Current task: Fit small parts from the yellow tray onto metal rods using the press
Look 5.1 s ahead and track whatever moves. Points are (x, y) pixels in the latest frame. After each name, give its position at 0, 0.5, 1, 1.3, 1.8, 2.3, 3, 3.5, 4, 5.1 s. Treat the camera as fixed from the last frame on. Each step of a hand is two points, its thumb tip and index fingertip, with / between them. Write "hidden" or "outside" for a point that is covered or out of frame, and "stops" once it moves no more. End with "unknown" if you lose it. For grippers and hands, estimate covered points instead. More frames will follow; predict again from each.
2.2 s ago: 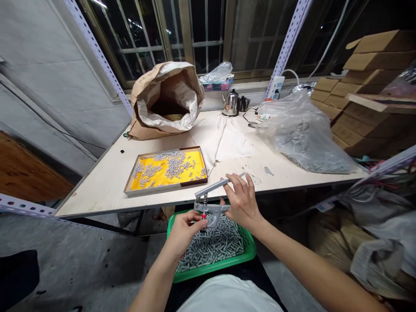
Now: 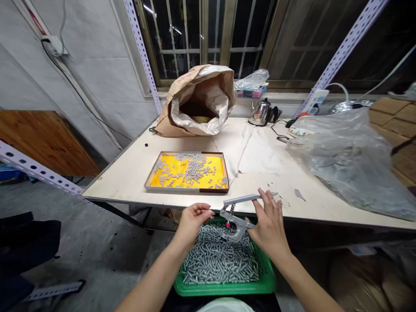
grey metal hand press pliers: (238, 219) (231, 227) (230, 227) (229, 220) (220, 221) (241, 239) (238, 235) (238, 219) (235, 227) (236, 221)
small silver metal part: (213, 211) (220, 235) (220, 237) hidden hidden hidden hidden hidden hidden hidden
small silver metal part: hidden hidden hidden hidden hidden hidden hidden (207, 202) (222, 234) hidden
left hand: (214, 210)/(209, 207) (223, 236)/(217, 216) (223, 240)/(214, 214) (208, 224)/(204, 214) (217, 235)/(215, 244) (211, 242)/(211, 243) (181, 154)/(178, 152) (209, 199)/(206, 197) (225, 236)/(220, 211) (230, 236)/(229, 245)
right hand: (250, 215)/(250, 199) (248, 221)/(245, 202) (245, 219)/(243, 209) (240, 214)/(241, 208) (232, 213)/(235, 208) (254, 234)/(252, 219) (249, 230)/(247, 218) (252, 216)/(252, 202) (251, 223)/(246, 205) (250, 218)/(251, 214)

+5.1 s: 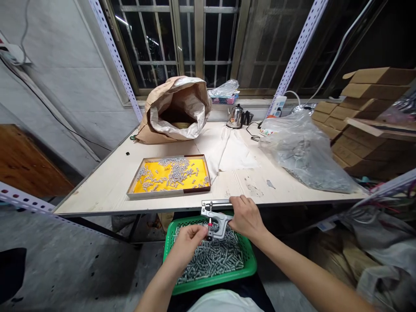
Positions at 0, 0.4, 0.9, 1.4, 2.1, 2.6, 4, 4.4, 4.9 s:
grey metal hand press pliers: (218, 216) (215, 224) (226, 232) (225, 227) (221, 219) (221, 218) (215, 223) stops
small silver metal part: hidden hidden hidden hidden (198, 220) (199, 225) (204, 231) (204, 231) hidden
left hand: (210, 227)/(211, 236) (204, 231)/(202, 239) (168, 186)/(170, 184) (164, 173)/(166, 174) (201, 219)/(197, 221) (203, 225)/(204, 223) (207, 234)/(207, 235) (205, 236)/(204, 235) (195, 219)/(203, 229)
right hand: (229, 210)/(230, 207) (228, 217)/(227, 203) (238, 227)/(237, 213) (234, 220)/(234, 207) (231, 215)/(232, 202) (232, 215)/(232, 202) (228, 216)/(228, 201) (228, 214)/(226, 204) (226, 215)/(227, 214)

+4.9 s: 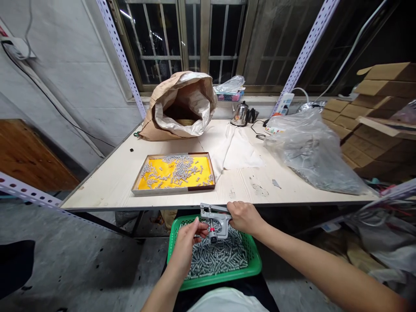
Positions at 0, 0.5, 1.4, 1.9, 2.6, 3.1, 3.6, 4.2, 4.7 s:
grey metal hand press pliers: (218, 219) (216, 223) (231, 238) (230, 238) (229, 224) (223, 219) (222, 225) (219, 222) (219, 222)
small silver metal part: hidden hidden hidden hidden (174, 179) (211, 224) (212, 233) hidden hidden
left hand: (200, 218)/(208, 228) (207, 235)/(207, 241) (152, 166)/(150, 165) (155, 167)/(152, 164) (174, 179)/(176, 179) (214, 221)/(200, 209) (217, 234)/(206, 212) (203, 215)/(204, 218) (203, 228)/(202, 235)
right hand: (231, 213)/(232, 213) (229, 216)/(228, 201) (246, 232)/(242, 218) (243, 232)/(240, 218) (243, 219)/(241, 205) (242, 217)/(237, 199) (239, 224)/(235, 202) (233, 219)/(234, 218) (234, 217)/(234, 201)

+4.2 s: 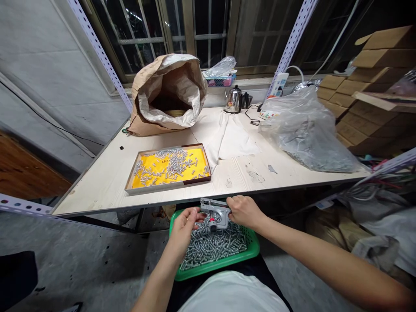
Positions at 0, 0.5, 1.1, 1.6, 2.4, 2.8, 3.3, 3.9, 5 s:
grey metal hand press pliers: (217, 212) (217, 214) (227, 220) (223, 209) (220, 214) (221, 217) (220, 218) (211, 212) (225, 220)
small silver metal part: hidden hidden hidden (202, 209) (210, 222) (212, 226) (211, 229) hidden hidden
left hand: (199, 209)/(201, 211) (200, 221)/(200, 228) (153, 166)/(152, 166) (200, 204)/(200, 208) (211, 224)/(208, 228) (212, 228)/(210, 231) (214, 232)/(209, 234) (202, 219)/(204, 233) (148, 165)/(143, 164)
right hand: (230, 208)/(231, 207) (231, 207)/(230, 191) (240, 212)/(240, 198) (239, 208)/(236, 190) (236, 214)/(232, 194) (238, 215)/(233, 194) (235, 211)/(231, 196) (227, 207)/(224, 205) (239, 216)/(234, 204)

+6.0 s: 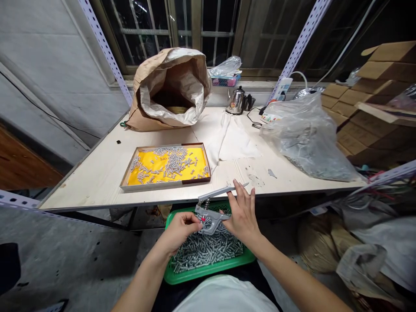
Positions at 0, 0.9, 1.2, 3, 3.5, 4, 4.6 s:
grey metal hand press pliers: (212, 214) (211, 217) (211, 215) (230, 230) (220, 212) (220, 219) (222, 216)
small silver metal part: hidden hidden hidden hidden (208, 213) (211, 227) hidden
left hand: (206, 226)/(200, 228) (204, 230)/(200, 231) (199, 219)/(200, 216) (160, 150)/(156, 150) (211, 214)/(209, 218) (214, 228)/(211, 233) (203, 218)/(204, 216)
right hand: (224, 209)/(226, 193) (224, 210)/(227, 194) (226, 209)/(225, 201) (244, 223)/(245, 204) (238, 212)/(238, 191) (238, 219)/(235, 196) (234, 215)/(232, 213)

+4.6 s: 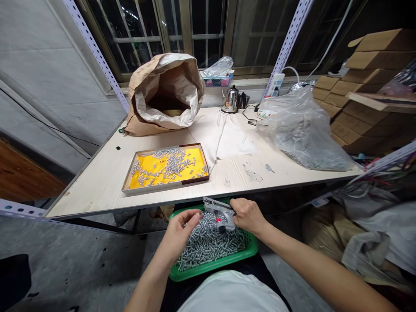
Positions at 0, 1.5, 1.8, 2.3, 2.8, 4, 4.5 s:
grey metal hand press pliers: (222, 213) (228, 220) (227, 210) (219, 215) (220, 215) (225, 221) (225, 217)
small silver metal part: hidden hidden (192, 198) (211, 225) hidden hidden hidden
left hand: (203, 215)/(204, 214) (168, 154)/(166, 152) (193, 196)/(192, 197) (215, 230)/(210, 229) (207, 218)/(208, 214) (169, 154)/(167, 154) (165, 161)/(161, 158)
right hand: (234, 211)/(232, 209) (237, 215)/(239, 200) (237, 205)/(239, 191) (232, 208)/(232, 192) (236, 211)/(232, 208) (233, 213)/(236, 199) (240, 216)/(235, 198)

